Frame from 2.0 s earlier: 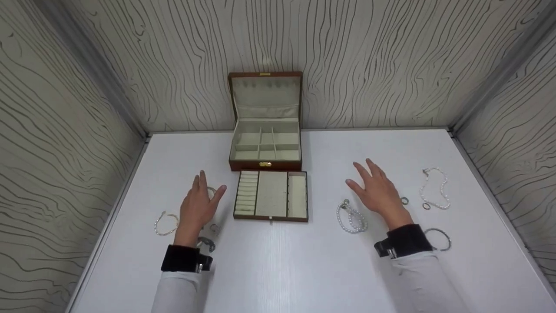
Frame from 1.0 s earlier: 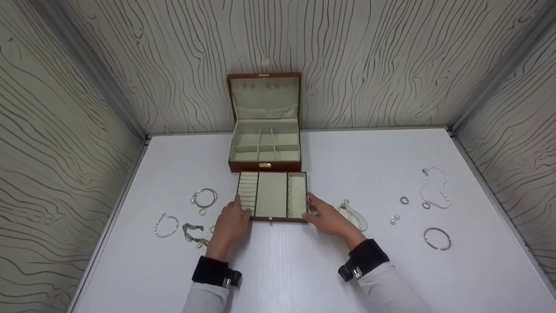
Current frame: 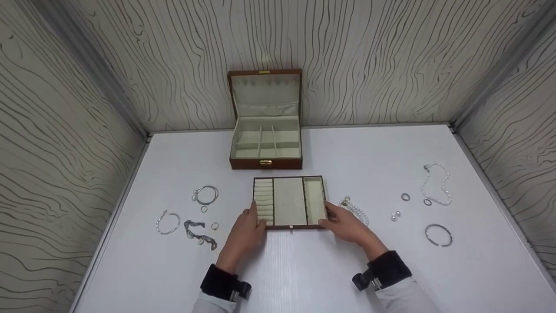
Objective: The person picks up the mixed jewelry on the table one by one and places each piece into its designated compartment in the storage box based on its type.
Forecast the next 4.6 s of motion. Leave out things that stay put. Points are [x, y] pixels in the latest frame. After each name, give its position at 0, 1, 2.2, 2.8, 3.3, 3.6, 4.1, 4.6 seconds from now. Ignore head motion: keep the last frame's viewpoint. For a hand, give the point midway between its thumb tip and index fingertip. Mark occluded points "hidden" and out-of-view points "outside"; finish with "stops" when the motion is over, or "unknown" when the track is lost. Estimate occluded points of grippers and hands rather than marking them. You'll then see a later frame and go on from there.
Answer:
pearl stud earring: [394, 218] [394, 218] hidden hidden [349, 197] [324, 188] [306, 182] [300, 182]
right hand: [329, 218] [331, 219] [402, 223] [400, 221] [357, 205] [332, 197] [313, 191] [307, 189]

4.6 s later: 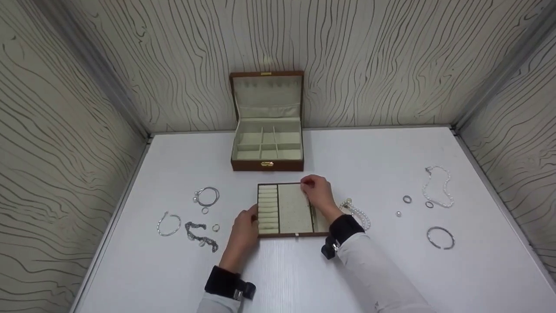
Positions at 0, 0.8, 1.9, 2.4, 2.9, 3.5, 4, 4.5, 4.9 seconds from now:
pearl stud earring: [399, 213] [399, 213] [399, 213] [399, 213] [399, 213] [399, 213] [390, 206] stops
right hand: [308, 191] [305, 191] [303, 195] [318, 203] [377, 204] [406, 218] [395, 214] stops

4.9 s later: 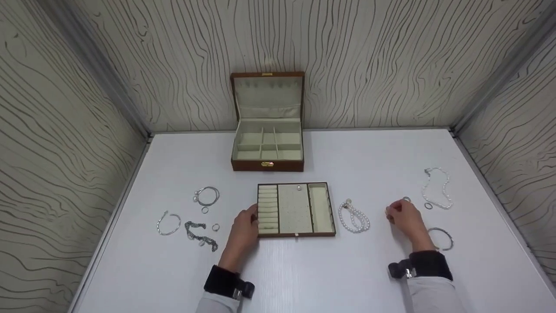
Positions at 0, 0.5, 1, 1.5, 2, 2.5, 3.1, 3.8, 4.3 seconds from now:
pearl stud earring: [386, 206] [383, 206] [365, 191] [327, 188] [308, 183] [305, 185] stops
right hand: [395, 216] [387, 214] [372, 199] [334, 195] [315, 189] [311, 191] [309, 193] [312, 191] [326, 196]

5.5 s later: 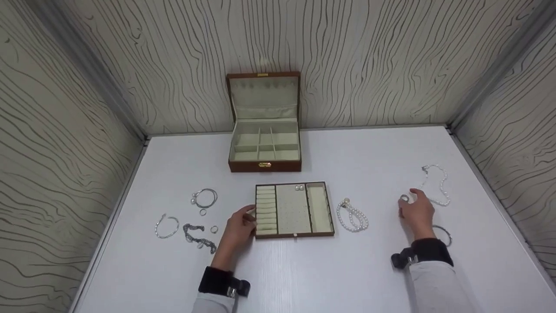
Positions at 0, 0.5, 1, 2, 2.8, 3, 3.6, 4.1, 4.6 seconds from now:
silver ring: [404, 198] [403, 199] [405, 201] hidden [305, 210] [293, 215] [275, 222] [268, 227] [267, 227]
right hand: [414, 203] [409, 205] [412, 209] [391, 205] [313, 221] [301, 225] [283, 229] [277, 233] [275, 231]

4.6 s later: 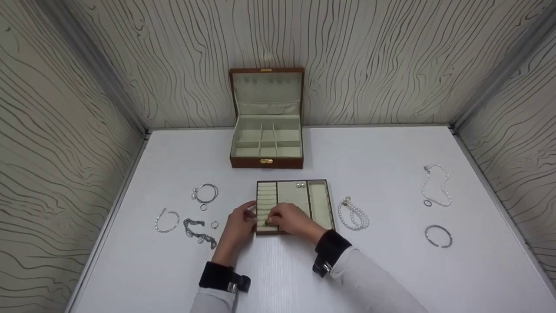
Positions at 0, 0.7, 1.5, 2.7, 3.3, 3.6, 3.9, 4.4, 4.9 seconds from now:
right hand: [276, 228] [276, 231] [274, 230] [287, 225] [362, 196] [401, 197] [412, 206] [397, 208] [406, 211]

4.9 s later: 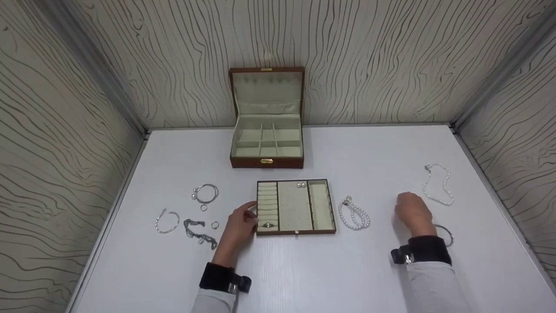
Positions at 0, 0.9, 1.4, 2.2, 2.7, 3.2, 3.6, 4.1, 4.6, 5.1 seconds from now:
silver ring: hidden [392, 200] hidden hidden [350, 198] [318, 204] [293, 209] [274, 216] [268, 218] [267, 219]
right hand: [407, 211] [401, 207] [399, 210] [395, 211] [358, 203] [324, 208] [300, 215] [280, 222] [274, 224] [274, 225]

